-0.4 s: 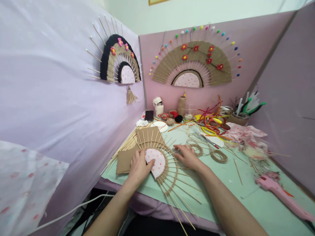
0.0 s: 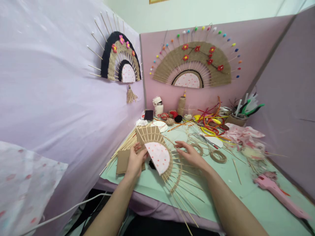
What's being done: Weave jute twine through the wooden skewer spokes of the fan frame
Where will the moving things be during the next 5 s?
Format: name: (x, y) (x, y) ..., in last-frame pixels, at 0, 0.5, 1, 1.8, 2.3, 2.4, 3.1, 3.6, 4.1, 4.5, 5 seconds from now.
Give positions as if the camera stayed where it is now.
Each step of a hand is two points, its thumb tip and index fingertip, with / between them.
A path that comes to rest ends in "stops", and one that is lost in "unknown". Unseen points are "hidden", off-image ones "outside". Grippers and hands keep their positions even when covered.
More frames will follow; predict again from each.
skewer fan frame with pink dotted centre: (165, 159) (163, 145) (173, 128) (167, 125) (172, 130) (172, 129) (173, 127) (172, 126) (171, 125) (169, 122) (170, 121)
loose jute twine strand: (192, 144) (195, 146) (200, 143) (217, 142) (196, 154) (195, 154) (200, 157) (209, 160) (215, 159) (217, 157) (203, 160)
left hand: (147, 148)/(141, 142) (150, 132)/(151, 131) (159, 118)/(162, 117) (153, 119)/(157, 116) (158, 121)/(160, 119) (158, 122)/(161, 120) (159, 122)/(161, 120) (158, 121)/(160, 119) stops
right hand: (178, 149)/(175, 142) (204, 135)/(199, 137) (202, 132)/(193, 129) (216, 112)/(216, 112) (199, 135)/(195, 126) (197, 136)/(196, 129) (199, 134)/(195, 131) (206, 138)/(203, 138) (216, 135)/(213, 135) (227, 133)/(219, 130) (191, 140)/(187, 139)

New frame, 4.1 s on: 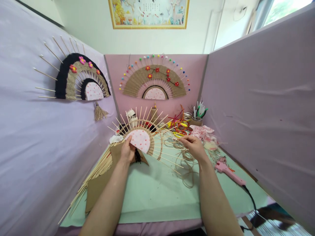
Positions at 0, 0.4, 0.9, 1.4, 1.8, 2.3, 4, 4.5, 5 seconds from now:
skewer fan frame with pink dotted centre: (146, 137) (144, 135) (145, 134) (146, 133) (150, 134) (152, 131) (135, 133) stops
loose jute twine strand: (184, 161) (185, 158) (175, 164) (166, 163) (164, 162) (165, 161) (181, 159) (167, 158) (169, 156)
left hand: (132, 136)/(133, 134) (130, 136)/(131, 133) (131, 137)/(133, 133) (133, 138)/(134, 135) (138, 137)/(141, 134) (161, 144)/(164, 144) (146, 139)/(150, 134) stops
right hand: (181, 139)/(180, 140) (188, 136)/(183, 134) (163, 148)/(161, 148) (161, 147)/(158, 144) (164, 143)/(164, 147) (166, 143)/(166, 148) (179, 149)/(179, 147) (163, 161)/(158, 156) (167, 157)/(163, 154)

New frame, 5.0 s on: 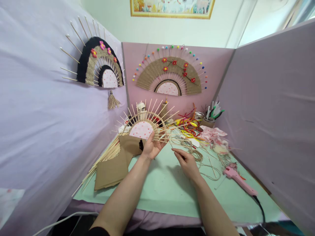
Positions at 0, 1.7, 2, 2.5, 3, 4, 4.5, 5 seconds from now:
loose jute twine strand: (177, 153) (181, 158) (176, 158) (175, 160) (176, 163) (187, 162) (191, 160) (191, 161)
left hand: (154, 131)/(161, 129) (157, 132)/(164, 131) (157, 133)/(164, 133) (161, 135)/(168, 135) (160, 134)/(168, 134) (160, 135)/(165, 134) (158, 134)/(163, 133) (161, 136)/(166, 135)
right hand: (175, 153)/(172, 149) (172, 157)/(164, 150) (188, 174)/(163, 158) (171, 148)/(169, 152) (171, 147)/(169, 148) (185, 140)/(186, 143) (197, 142)/(195, 142) (187, 140)/(187, 139)

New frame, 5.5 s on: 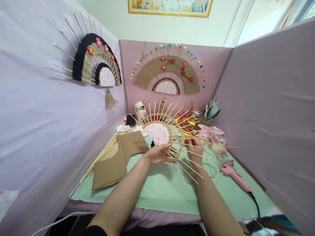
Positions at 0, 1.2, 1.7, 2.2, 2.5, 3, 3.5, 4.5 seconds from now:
skewer fan frame with pink dotted centre: (162, 131) (151, 127) (150, 126) (157, 128) (166, 132) (162, 130) (157, 129) (157, 128)
left hand: (170, 145)/(176, 143) (162, 138)/(169, 138) (161, 137)/(167, 135) (164, 141)/(172, 138) (169, 147)/(178, 144) (165, 145)/(176, 142) (162, 143)/(170, 134) (160, 144)/(169, 134)
right hand: (186, 138)/(185, 139) (190, 136)/(191, 138) (203, 138)/(202, 137) (187, 138)/(186, 136) (187, 138)/(185, 139) (189, 137)/(187, 139) (192, 136)/(191, 139) (197, 136)/(196, 138)

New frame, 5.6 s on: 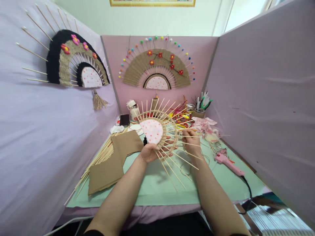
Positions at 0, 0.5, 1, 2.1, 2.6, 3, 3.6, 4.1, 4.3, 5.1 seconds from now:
skewer fan frame with pink dotted centre: (158, 130) (160, 131) (164, 132) (162, 132) (158, 133) (159, 145) (150, 144) (152, 146) (151, 147) (140, 140)
loose jute twine strand: (184, 152) (184, 152) (184, 154) (183, 159) (183, 160) (193, 157) (188, 159) (185, 159) (185, 158) (171, 167)
left hand: (159, 149)/(169, 135) (157, 151)/(170, 138) (159, 152)/(170, 136) (157, 142)/(162, 129) (160, 138)/(164, 137) (164, 164)/(162, 151) (138, 160)/(144, 152) (144, 156)/(147, 151) (147, 158)/(150, 153) (143, 154)/(142, 146)
right hand: (183, 130)/(183, 133) (184, 131)/(184, 132) (184, 133)/(184, 133) (181, 132)/(184, 131) (177, 134)/(179, 134) (170, 139)/(171, 140) (163, 146)/(163, 146) (163, 151)/(163, 152) (167, 156)/(165, 156) (174, 171)/(173, 170)

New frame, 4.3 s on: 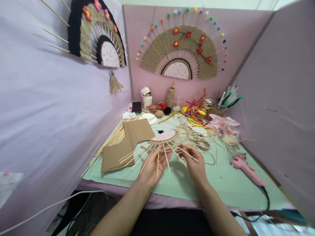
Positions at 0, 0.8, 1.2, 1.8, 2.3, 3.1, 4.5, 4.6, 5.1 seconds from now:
skewer fan frame with pink dotted centre: (166, 138) (155, 129) (155, 129) (158, 131) (164, 133) (160, 139) (159, 136) (160, 137) (160, 140)
loose jute twine strand: (204, 156) (187, 162) (188, 158) (188, 154) (189, 149) (181, 153) (182, 157) (181, 157) (179, 158)
left hand: (160, 148)/(163, 144) (157, 144)/(155, 135) (156, 144)/(155, 136) (157, 146)/(158, 138) (158, 148)/(161, 141) (149, 145)/(156, 143) (157, 157)/(156, 141) (159, 154)/(156, 142) (160, 151)/(156, 145)
right hand: (182, 150)/(180, 150) (189, 167)/(188, 166) (191, 162)/(189, 162) (188, 154)/(187, 156) (190, 146)/(189, 147) (180, 153)/(180, 155) (182, 156)/(182, 157) (180, 157)/(180, 158) (179, 158)/(178, 161)

